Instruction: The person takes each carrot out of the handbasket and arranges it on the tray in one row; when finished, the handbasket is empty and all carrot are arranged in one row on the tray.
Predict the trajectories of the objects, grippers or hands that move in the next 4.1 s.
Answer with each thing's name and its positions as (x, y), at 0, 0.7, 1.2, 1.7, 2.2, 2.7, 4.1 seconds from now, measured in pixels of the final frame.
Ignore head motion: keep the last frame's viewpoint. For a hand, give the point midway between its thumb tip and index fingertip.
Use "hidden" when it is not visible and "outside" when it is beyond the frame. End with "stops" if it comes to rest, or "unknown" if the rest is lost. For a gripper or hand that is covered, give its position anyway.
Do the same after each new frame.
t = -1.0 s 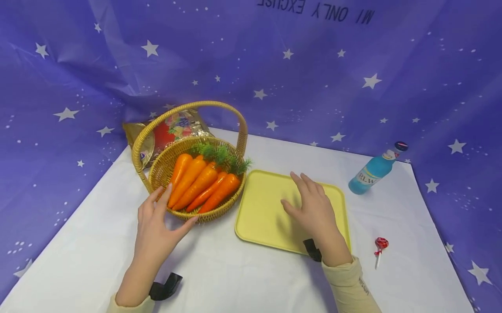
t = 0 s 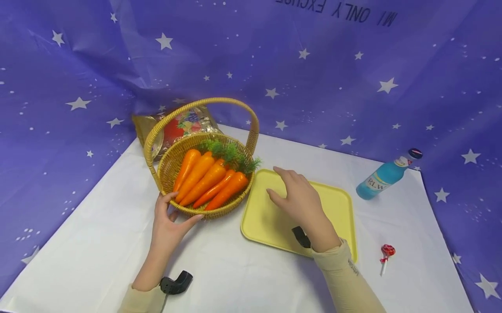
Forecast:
orange carrot with green top: (227, 190) (227, 190) (221, 196) (221, 196) (220, 198) (215, 195) (216, 189)
right hand: (270, 180) (233, 176) (230, 179) (229, 182) (223, 188) (230, 185) (230, 176)

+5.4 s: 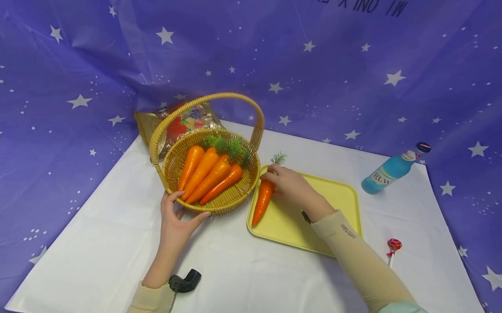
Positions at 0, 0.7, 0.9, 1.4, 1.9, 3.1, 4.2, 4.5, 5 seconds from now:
orange carrot with green top: (263, 200) (259, 204) (259, 205) (274, 216) stops
orange carrot with green top: (209, 180) (209, 180) (209, 180) (209, 180) (209, 180) (209, 184) (258, 187) (283, 196) (289, 208)
right hand: (265, 186) (262, 187) (262, 187) (263, 180) (233, 169) (212, 166) (261, 164) (285, 174) (288, 186)

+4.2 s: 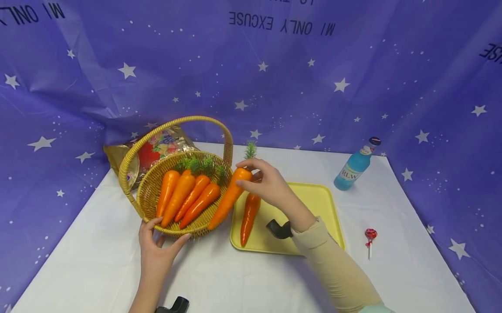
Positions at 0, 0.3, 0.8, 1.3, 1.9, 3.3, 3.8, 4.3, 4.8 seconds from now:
orange carrot with green top: (231, 197) (256, 202) (266, 214) (259, 217) (254, 218) (266, 212) stops
right hand: (235, 176) (259, 182) (265, 194) (258, 196) (251, 196) (211, 183) (203, 189) (204, 194) (200, 194)

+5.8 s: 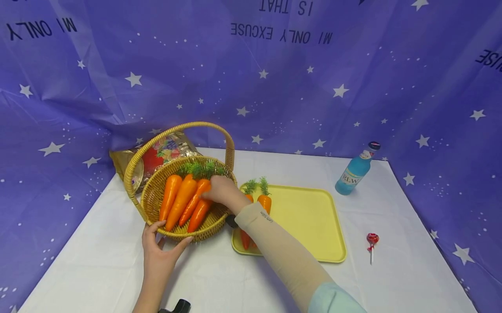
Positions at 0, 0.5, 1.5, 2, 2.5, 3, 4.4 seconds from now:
orange carrot with green top: (200, 211) (202, 209) (216, 199) (243, 199) (273, 211) (278, 221) (272, 222)
right hand: (203, 193) (204, 188) (219, 175) (246, 177) (272, 191) (276, 204) (267, 196)

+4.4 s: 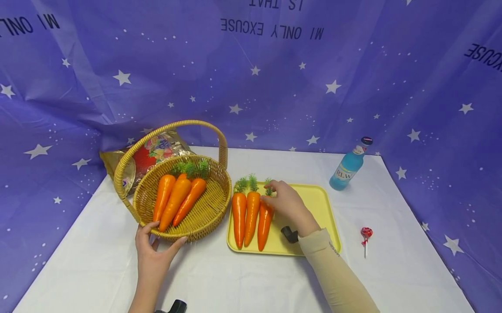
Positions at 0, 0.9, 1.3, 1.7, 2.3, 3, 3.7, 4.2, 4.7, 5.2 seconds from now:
orange carrot with green top: (265, 221) (269, 205) stops
orange carrot with green top: (175, 201) (175, 201) (175, 201) (175, 201) (176, 201) (175, 201) (180, 203) (187, 195) (190, 193) (197, 199)
right hand: (261, 194) (208, 182) (192, 184) (189, 183) (184, 184) (179, 182) (179, 182) (184, 176) (190, 174) (194, 178)

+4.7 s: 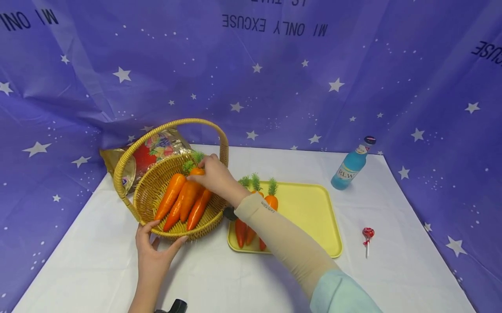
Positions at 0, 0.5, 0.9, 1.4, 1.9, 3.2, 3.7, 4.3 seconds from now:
orange carrot with green top: (191, 193) (198, 199) (199, 193) (227, 191) (277, 205) (281, 222) (281, 217) (281, 217)
right hand: (190, 173) (194, 177) (196, 170) (228, 168) (279, 183) (271, 187) (228, 182) (205, 185)

